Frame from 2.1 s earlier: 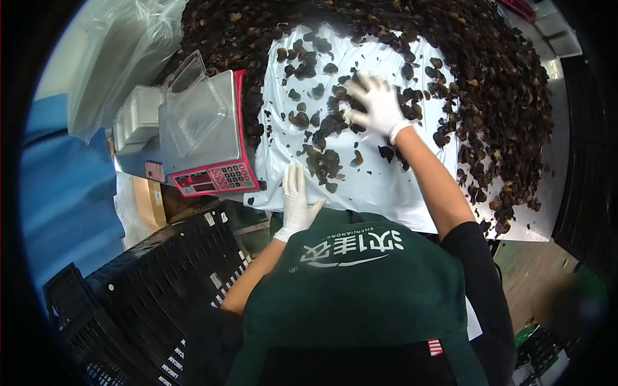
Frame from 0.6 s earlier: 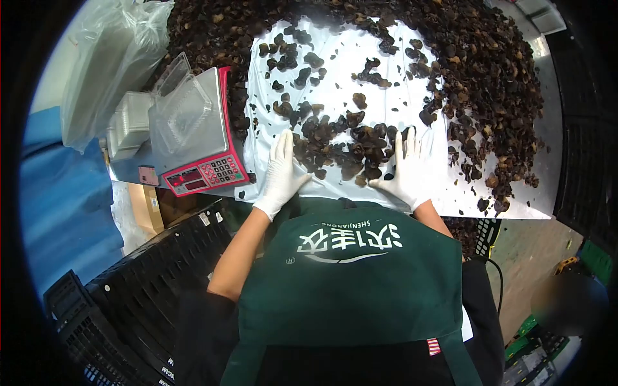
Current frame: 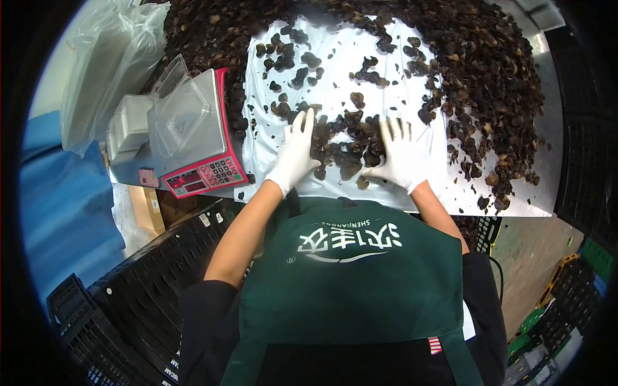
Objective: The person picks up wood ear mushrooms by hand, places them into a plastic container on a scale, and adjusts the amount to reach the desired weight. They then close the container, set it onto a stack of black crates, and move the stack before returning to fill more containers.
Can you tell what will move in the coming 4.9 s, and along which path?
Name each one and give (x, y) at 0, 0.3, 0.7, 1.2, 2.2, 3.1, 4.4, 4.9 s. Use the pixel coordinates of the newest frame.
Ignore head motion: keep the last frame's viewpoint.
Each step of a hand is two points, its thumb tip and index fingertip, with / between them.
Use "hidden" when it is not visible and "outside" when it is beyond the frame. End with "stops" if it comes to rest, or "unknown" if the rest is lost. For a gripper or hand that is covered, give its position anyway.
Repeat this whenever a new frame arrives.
large handful of wood ear mushrooms: (346, 141) (350, 135) (345, 123) (217, 101) (192, 119) stops
small handful of wood ear mushrooms: hidden hidden (353, 157) (353, 157) (353, 157) (333, 159) hidden hidden
left hand: (318, 162)/(309, 110) (338, 152)/(338, 104) (348, 144)/(347, 108) (226, 119)/(209, 85) (176, 150)/(167, 140) (159, 171)/(156, 165) (165, 212)/(160, 207) (154, 201)/(148, 197)
right hand: (369, 174)/(387, 116) (354, 156)/(362, 110) (349, 137)/(342, 109) (222, 117)/(207, 90) (399, 163)/(426, 151) (323, 161)/(328, 158) (199, 66)/(202, 65) (196, 65)/(200, 59)

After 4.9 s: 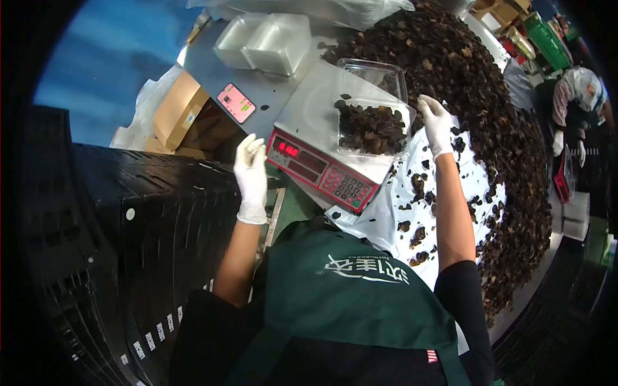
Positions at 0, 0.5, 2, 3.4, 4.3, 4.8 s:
clear plastic clamshell container: (372, 120) (382, 127) (385, 129) (385, 129) (377, 133) (400, 111)
large handful of wood ear mushrooms: (371, 128) (381, 136) (382, 137) (382, 137) (377, 133) (404, 118)
small clump of wood ear mushrooms: (418, 185) (421, 184) (425, 234) hidden hidden hidden
left hand: (260, 147)/(254, 135) (358, 132)/(361, 106) (302, 157)/(303, 155) (265, 216)/(262, 222) (341, 148)/(341, 151) (347, 148)/(341, 146)
right hand: (421, 101)/(421, 97) (418, 183)/(424, 173) (420, 235)/(427, 228) (403, 162)/(434, 135) (408, 167)/(407, 166) (421, 166)/(419, 166)

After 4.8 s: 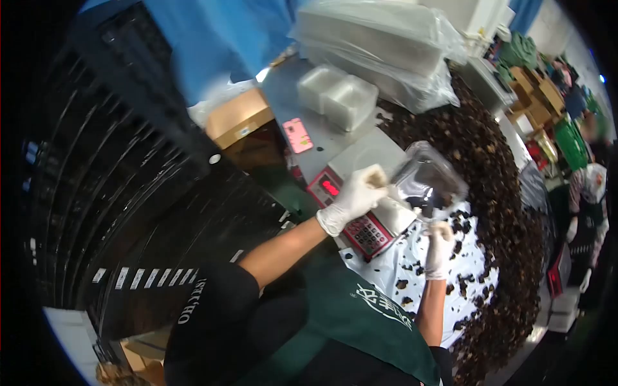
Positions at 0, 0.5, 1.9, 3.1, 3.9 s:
clear plastic clamshell container: (428, 180) (457, 114) hidden hidden hidden
large handful of wood ear mushrooms: (430, 185) (462, 126) hidden hidden hidden
left hand: (386, 192)/(383, 188) (420, 219)/(356, 89) unknown
right hand: (432, 226)/(431, 226) (419, 210)/(419, 201) (345, 219)/(339, 209) (354, 216)/(348, 209) (378, 242)/(375, 234)

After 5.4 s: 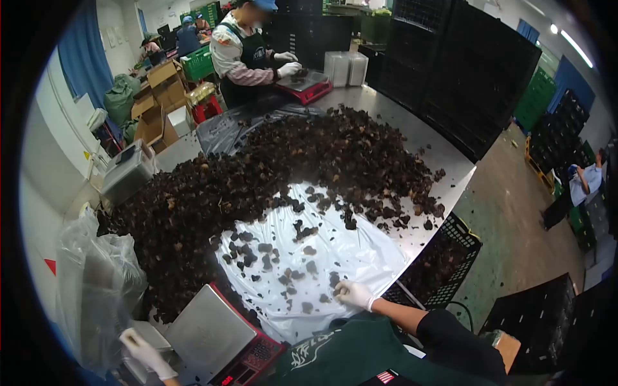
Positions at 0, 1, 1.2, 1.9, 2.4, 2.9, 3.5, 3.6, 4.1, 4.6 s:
clear plastic clamshell container: (145, 347) (192, 323) stops
dark wood ear mushroom piece: hidden hidden hidden hidden hidden (337, 240) (342, 256) (359, 249) hidden hidden
left hand: (129, 332)/(130, 333) (260, 241)/(257, 236) (198, 195)/(194, 192) (310, 272)/(297, 253) (265, 239)/(252, 226) (335, 307)/(326, 292) (335, 316)/(332, 311) (335, 319)/(332, 316) (338, 308)/(332, 301) (338, 310)/(330, 302)
right hand: (338, 296)/(338, 289) (305, 214)/(293, 213) (313, 147)/(315, 140) (327, 255)/(307, 251) (282, 220)/(271, 206) (356, 253)/(342, 242) (345, 262)/(340, 255) (360, 254)/(356, 248) (315, 277)/(308, 277) (400, 259)/(395, 251)

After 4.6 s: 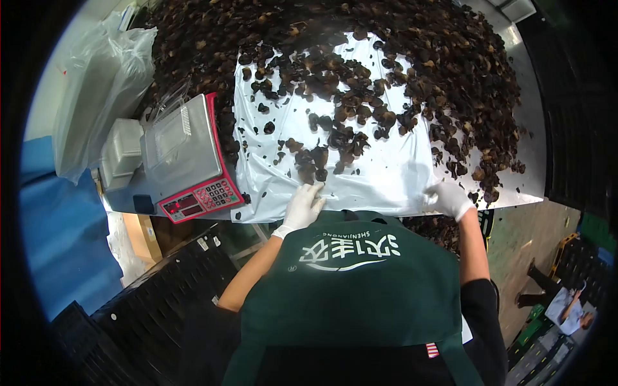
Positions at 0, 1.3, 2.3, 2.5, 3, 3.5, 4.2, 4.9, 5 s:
dark wood ear mushroom piece: hidden hidden hidden hidden hidden (299, 187) (296, 169) stops
left hand: (323, 201)/(322, 186) (323, 198)/(286, 163) (323, 195)/(284, 163) (324, 195)/(282, 164) (322, 198)/(287, 165) (309, 203)/(293, 174) (303, 171)/(295, 164) stops
right hand: (424, 207)/(427, 193) (343, 113)/(352, 87) (343, 123)/(340, 106) (314, 159)/(307, 131) (376, 195)/(375, 160) (364, 202)/(365, 174) (362, 177)/(358, 173) (312, 159)/(313, 154) (312, 157)/(312, 154)

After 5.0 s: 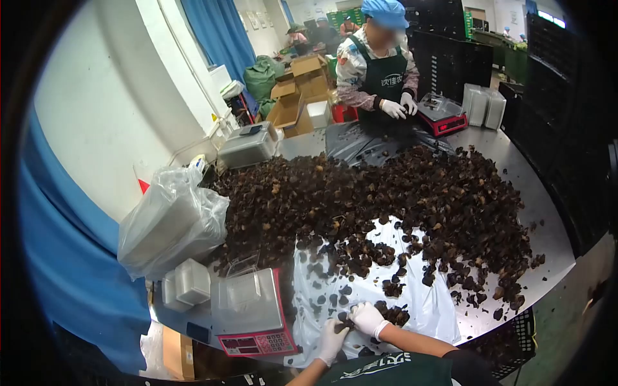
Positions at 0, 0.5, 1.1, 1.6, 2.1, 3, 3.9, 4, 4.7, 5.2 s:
left hand: (349, 328)/(342, 325) (349, 329)/(341, 325) (349, 328)/(341, 325) (349, 328)/(341, 326) (349, 329)/(342, 326) (372, 348)/(378, 330) (376, 345)/(383, 334) (377, 344)/(384, 330) (374, 347)/(389, 330) (377, 347)/(389, 332)
right hand: (354, 319)/(354, 317) (354, 319)/(355, 318) (355, 321)/(355, 319) (356, 322)/(354, 319) (356, 323)/(354, 319) (443, 334)/(454, 313) (396, 340)/(402, 311) stops

